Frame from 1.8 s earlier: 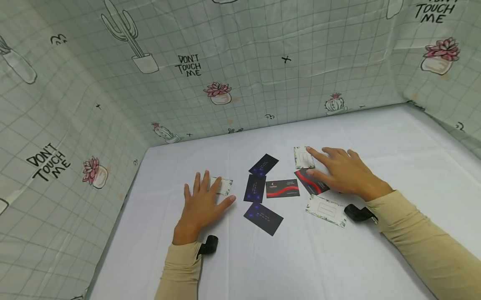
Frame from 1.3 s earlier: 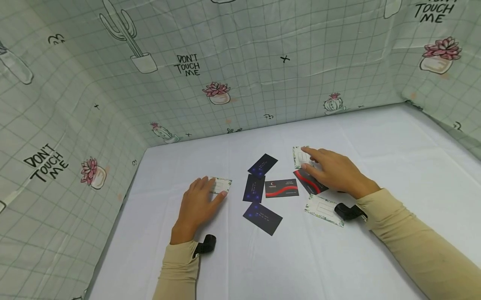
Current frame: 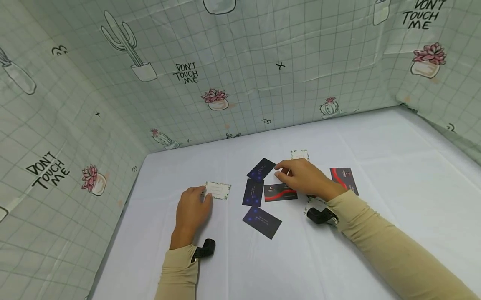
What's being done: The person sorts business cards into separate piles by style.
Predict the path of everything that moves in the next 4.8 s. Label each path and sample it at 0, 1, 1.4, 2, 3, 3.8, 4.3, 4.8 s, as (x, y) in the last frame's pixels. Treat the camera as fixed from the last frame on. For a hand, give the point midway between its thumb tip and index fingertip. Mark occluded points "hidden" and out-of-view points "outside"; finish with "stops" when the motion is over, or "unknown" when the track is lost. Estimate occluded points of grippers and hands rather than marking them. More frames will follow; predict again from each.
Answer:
white floral business card: (218, 190) (218, 190) (219, 190) (219, 189) (225, 189) (224, 192) (225, 194) (229, 194)
left hand: (210, 190) (215, 193) (215, 192) (214, 189) (219, 191) (221, 193) (222, 196) (222, 188)
right hand: (277, 172) (241, 183) (232, 186) (230, 188) (238, 182) (239, 186) (237, 188) (242, 181)

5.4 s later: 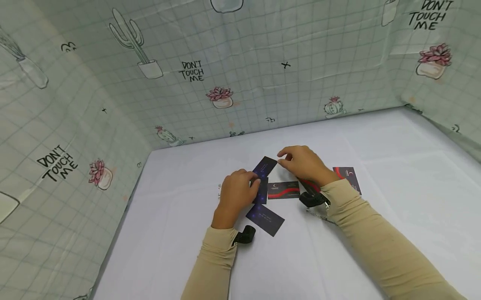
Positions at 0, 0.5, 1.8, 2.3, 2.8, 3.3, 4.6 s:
white floral business card: (303, 159) (303, 159) (304, 160) (307, 162) (306, 160) (306, 159) (291, 153)
left hand: (259, 178) (282, 173) (297, 167) (299, 167) (297, 164) (294, 161) (276, 151)
right hand: (279, 159) (302, 153) (310, 151) (311, 154) (312, 152) (315, 151) (305, 145)

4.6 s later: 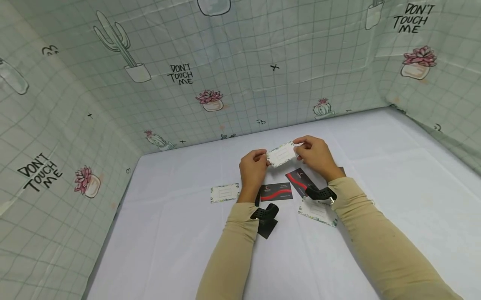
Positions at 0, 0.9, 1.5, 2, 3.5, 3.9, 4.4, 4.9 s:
white floral business card: (281, 154) (279, 155) (270, 159) (260, 164) (236, 179) (229, 181) (226, 182) (224, 183)
left hand: (267, 152) (272, 160) (263, 162) (252, 166) (227, 181) (220, 182) (215, 183) (214, 185)
right hand: (295, 146) (293, 147) (284, 151) (274, 157) (251, 176) (246, 179) (241, 177) (240, 181)

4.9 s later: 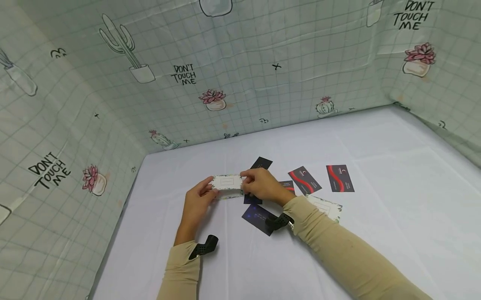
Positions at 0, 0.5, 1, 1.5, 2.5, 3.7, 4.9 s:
white floral business card: (228, 182) (227, 185) (227, 186) (226, 190) stops
left hand: (218, 183) (217, 186) (217, 189) (216, 194) (217, 194) (217, 193) (263, 182)
right hand: (243, 180) (242, 181) (243, 183) (240, 187) (242, 186) (246, 177) (281, 174)

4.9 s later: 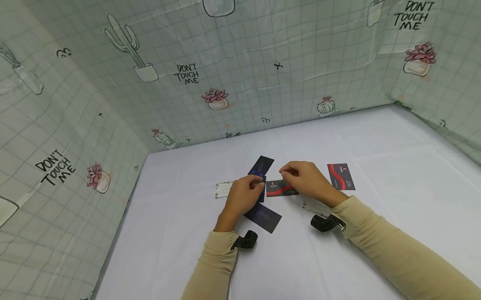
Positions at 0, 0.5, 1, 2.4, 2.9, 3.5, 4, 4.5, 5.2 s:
left hand: (265, 181) (284, 187) (298, 191) (309, 197) (309, 197) (309, 196) (309, 196) (306, 200) (304, 200)
right hand: (283, 173) (297, 176) (314, 181) (335, 209) (333, 210) (328, 206) stops

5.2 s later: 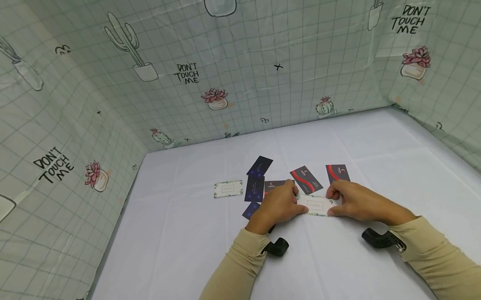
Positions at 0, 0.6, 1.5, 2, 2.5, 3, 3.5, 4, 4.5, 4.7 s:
white floral business card: (316, 205) (315, 201) (314, 192) (314, 188) (306, 185) (294, 178) (280, 177) (264, 177) (253, 178) (250, 178)
left hand: (303, 200) (303, 196) (303, 184) (300, 182) (293, 180) (281, 175) (267, 175) (252, 175) (241, 177) (238, 176)
right hand: (328, 204) (327, 200) (326, 186) (326, 182) (318, 179) (305, 171) (293, 168) (277, 169) (265, 171) (262, 170)

